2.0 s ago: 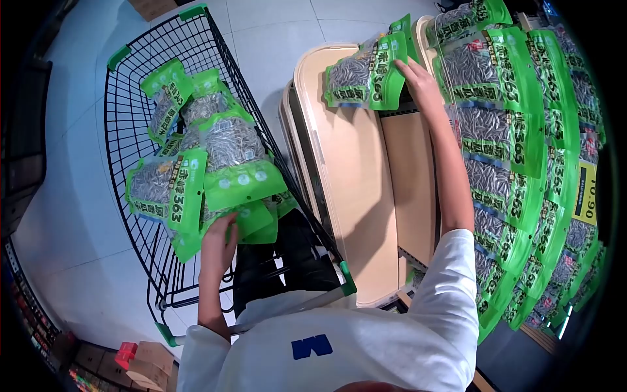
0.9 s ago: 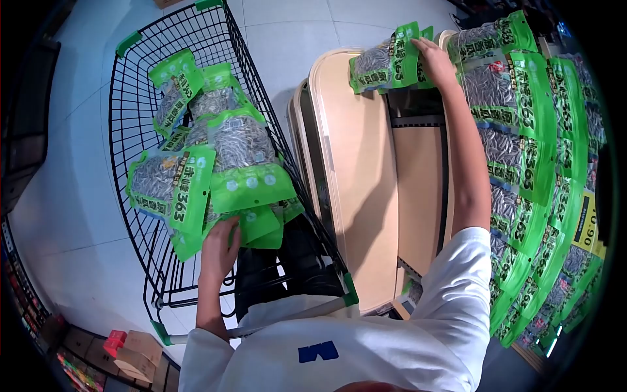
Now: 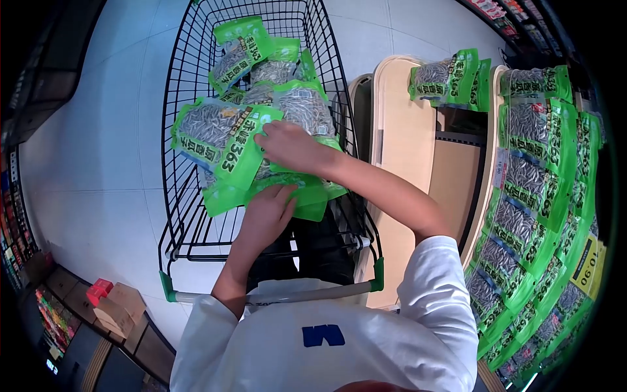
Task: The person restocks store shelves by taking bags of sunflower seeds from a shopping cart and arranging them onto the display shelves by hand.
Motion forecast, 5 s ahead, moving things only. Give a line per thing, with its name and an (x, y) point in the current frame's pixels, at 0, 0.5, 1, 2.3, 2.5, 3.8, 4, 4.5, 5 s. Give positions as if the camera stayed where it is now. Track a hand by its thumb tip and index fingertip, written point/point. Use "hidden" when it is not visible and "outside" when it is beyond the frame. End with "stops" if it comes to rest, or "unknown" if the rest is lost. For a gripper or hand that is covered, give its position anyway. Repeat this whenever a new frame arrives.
green sunflower seed bag: (444, 79) (444, 79) (444, 79) (444, 79) (444, 79) (456, 81) (450, 82) (459, 80) (459, 80)
green sunflower seed bag: (223, 135) (222, 137) (397, 75) (423, 68) stops
left hand: (293, 202)/(293, 189) (279, 200)/(280, 188) (285, 201)/(290, 192) (292, 197)/(294, 188) (294, 197)/(296, 189) (291, 199)/(295, 189) (294, 199)/(297, 190) (293, 201)/(295, 191) (287, 202)/(289, 193)
right hand: (263, 152)/(265, 139) (247, 159)/(250, 172) (462, 103)/(445, 92) (445, 64)/(446, 73) (446, 61)/(447, 72) (462, 76)/(462, 73) (457, 68)/(460, 64) (455, 50)/(459, 41) (295, 174)/(299, 157)

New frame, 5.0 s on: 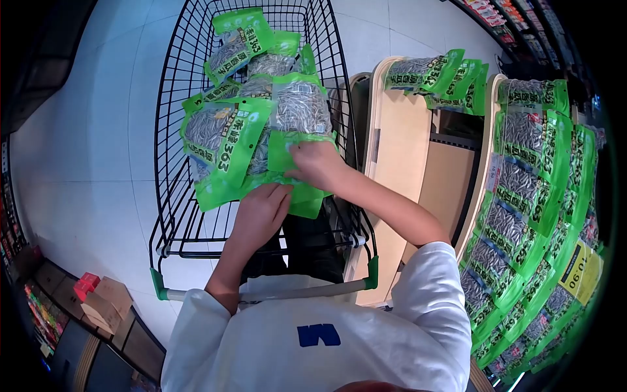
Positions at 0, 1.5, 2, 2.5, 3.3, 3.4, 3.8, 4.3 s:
green sunflower seed bag: (300, 118) (449, 156) (450, 143) (452, 132) stops
green sunflower seed bag: (225, 135) (225, 135) (225, 135) (225, 135) (225, 135) (225, 135) (223, 133) (246, 116)
left hand: (287, 199)/(289, 190) (295, 199)/(297, 190) (293, 198)/(295, 190) (294, 199)/(297, 189) (296, 201)/(298, 193) (297, 203)/(297, 197) (293, 212)/(289, 208) (291, 210)/(288, 204)
right hand: (294, 170)/(299, 154) (480, 160)/(476, 167) (481, 144)/(479, 150) (483, 133)/(482, 138) (438, 148)/(443, 145) (378, 155)/(382, 148) (257, 156)/(267, 156) (276, 136)/(276, 139)

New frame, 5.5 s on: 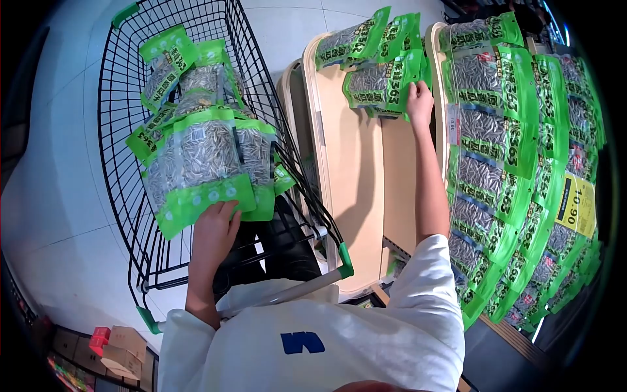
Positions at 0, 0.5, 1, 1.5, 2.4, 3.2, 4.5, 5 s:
green sunflower seed bag: (210, 162) (210, 162) (210, 162) (199, 162) (379, 110) (357, 86) (355, 82) (357, 80)
left hand: (237, 214)/(235, 205) (239, 214)/(236, 207) (240, 215)/(237, 210) (232, 228)/(226, 229) (235, 213)/(233, 212) stops
right hand: (412, 83)/(415, 92) (414, 79)/(418, 83) (274, 150)/(273, 139) (221, 218)/(217, 207) (417, 124)/(415, 119) (393, 79)/(393, 79) (376, 77)/(393, 72) (383, 97)/(396, 69)

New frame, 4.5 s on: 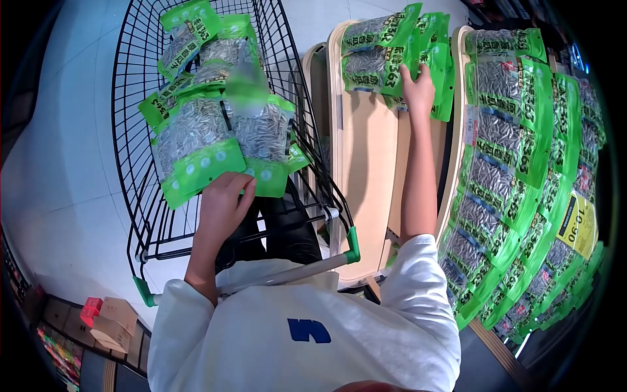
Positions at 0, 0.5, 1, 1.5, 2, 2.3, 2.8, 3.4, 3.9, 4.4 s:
green sunflower seed bag: (196, 144) (196, 144) (196, 144) (196, 144) (196, 142) (187, 131) (411, 163) (416, 157) (416, 139) (416, 125)
green sunflower seed bag: (263, 140) (263, 140) (263, 140) (263, 140) (263, 140) (243, 159) (252, 139) (247, 130) stops
left hand: (252, 185)/(249, 182) (249, 185)/(247, 182) (249, 186)/(247, 182) (258, 202)/(251, 202) (249, 205)/(238, 208) (254, 206)/(243, 209) (255, 205)/(242, 204) (245, 213)/(242, 201) (237, 209)/(234, 201) (234, 205)/(231, 197)
right hand: (403, 68)/(419, 66) (408, 88)/(423, 63) (402, 90)/(423, 71) (258, 172)/(253, 155) (234, 163)/(221, 153) (228, 141)/(209, 133) (455, 229)/(453, 218) (443, 192)/(442, 190) (436, 179)/(433, 177) (442, 166)/(440, 161)

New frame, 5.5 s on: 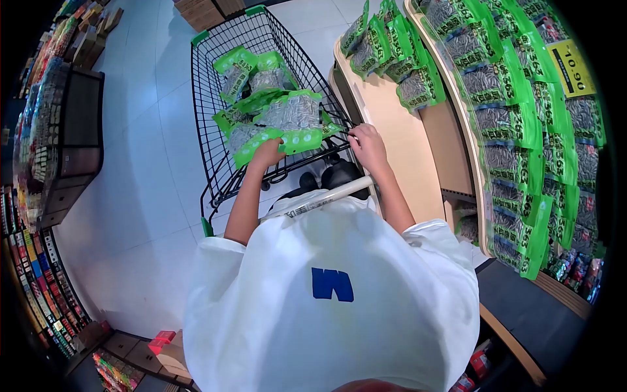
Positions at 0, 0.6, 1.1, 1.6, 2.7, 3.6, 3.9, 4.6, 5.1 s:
green sunflower seed bag: (293, 120) (291, 116) (299, 130) (399, 84) (407, 80) (413, 80) stops
green sunflower seed bag: (249, 142) (249, 142) (249, 142) hidden (259, 109) (313, 87) (350, 103) (400, 92) (387, 79)
left hand: (285, 156)/(282, 144) (277, 143)/(281, 138) (278, 128)/(286, 117) (279, 100)/(280, 86) (259, 124)/(258, 122) (267, 82)/(271, 73) (315, 74)/(317, 69) (288, 141)/(287, 136) (279, 144)/(277, 139)
right hand: (352, 138)/(353, 133) (349, 140)/(350, 136) (332, 136)/(339, 106) (419, 108)/(419, 105) (413, 96)/(411, 107) (358, 101)/(367, 68) (393, 109)/(388, 97) (413, 106)/(409, 111) (395, 92)/(393, 99)

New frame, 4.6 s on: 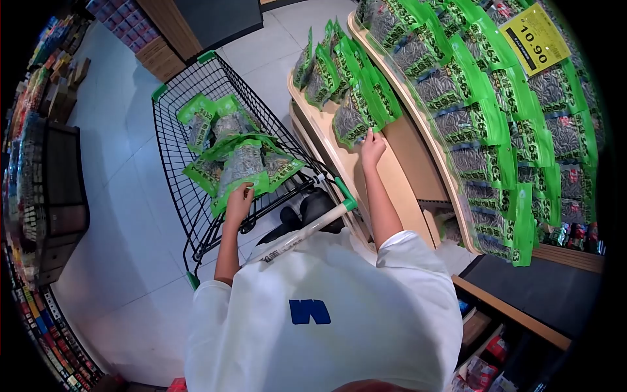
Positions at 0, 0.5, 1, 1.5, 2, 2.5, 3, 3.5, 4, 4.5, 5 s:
green sunflower seed bag: (354, 119) (340, 107) (339, 109) (338, 112) (338, 112) (338, 112) (338, 112) (338, 112) (340, 107) stops
green sunflower seed bag: (242, 171) (242, 171) (243, 171) (243, 175) (233, 170) (281, 147) (402, 158) (402, 146) (399, 145) (395, 140) (394, 141)
left hand: (253, 190)/(251, 185) (246, 193)/(243, 188) (246, 191)/(238, 178) (245, 190)/(228, 187) (221, 159)/(221, 160) (228, 150)/(236, 136) (245, 185)/(239, 178) (336, 137)/(321, 120) (353, 132)/(327, 106) (354, 124)/(329, 101) (344, 129)/(324, 112)
right hand: (370, 129)/(367, 135) (351, 118)/(350, 125) (341, 129)/(351, 127) (352, 173)/(349, 174) (324, 157)/(322, 147) (306, 171)/(299, 146) (404, 176)/(410, 172) (406, 159)/(408, 157) (406, 153)/(408, 150) (401, 149)/(403, 147) (400, 158)/(400, 157)

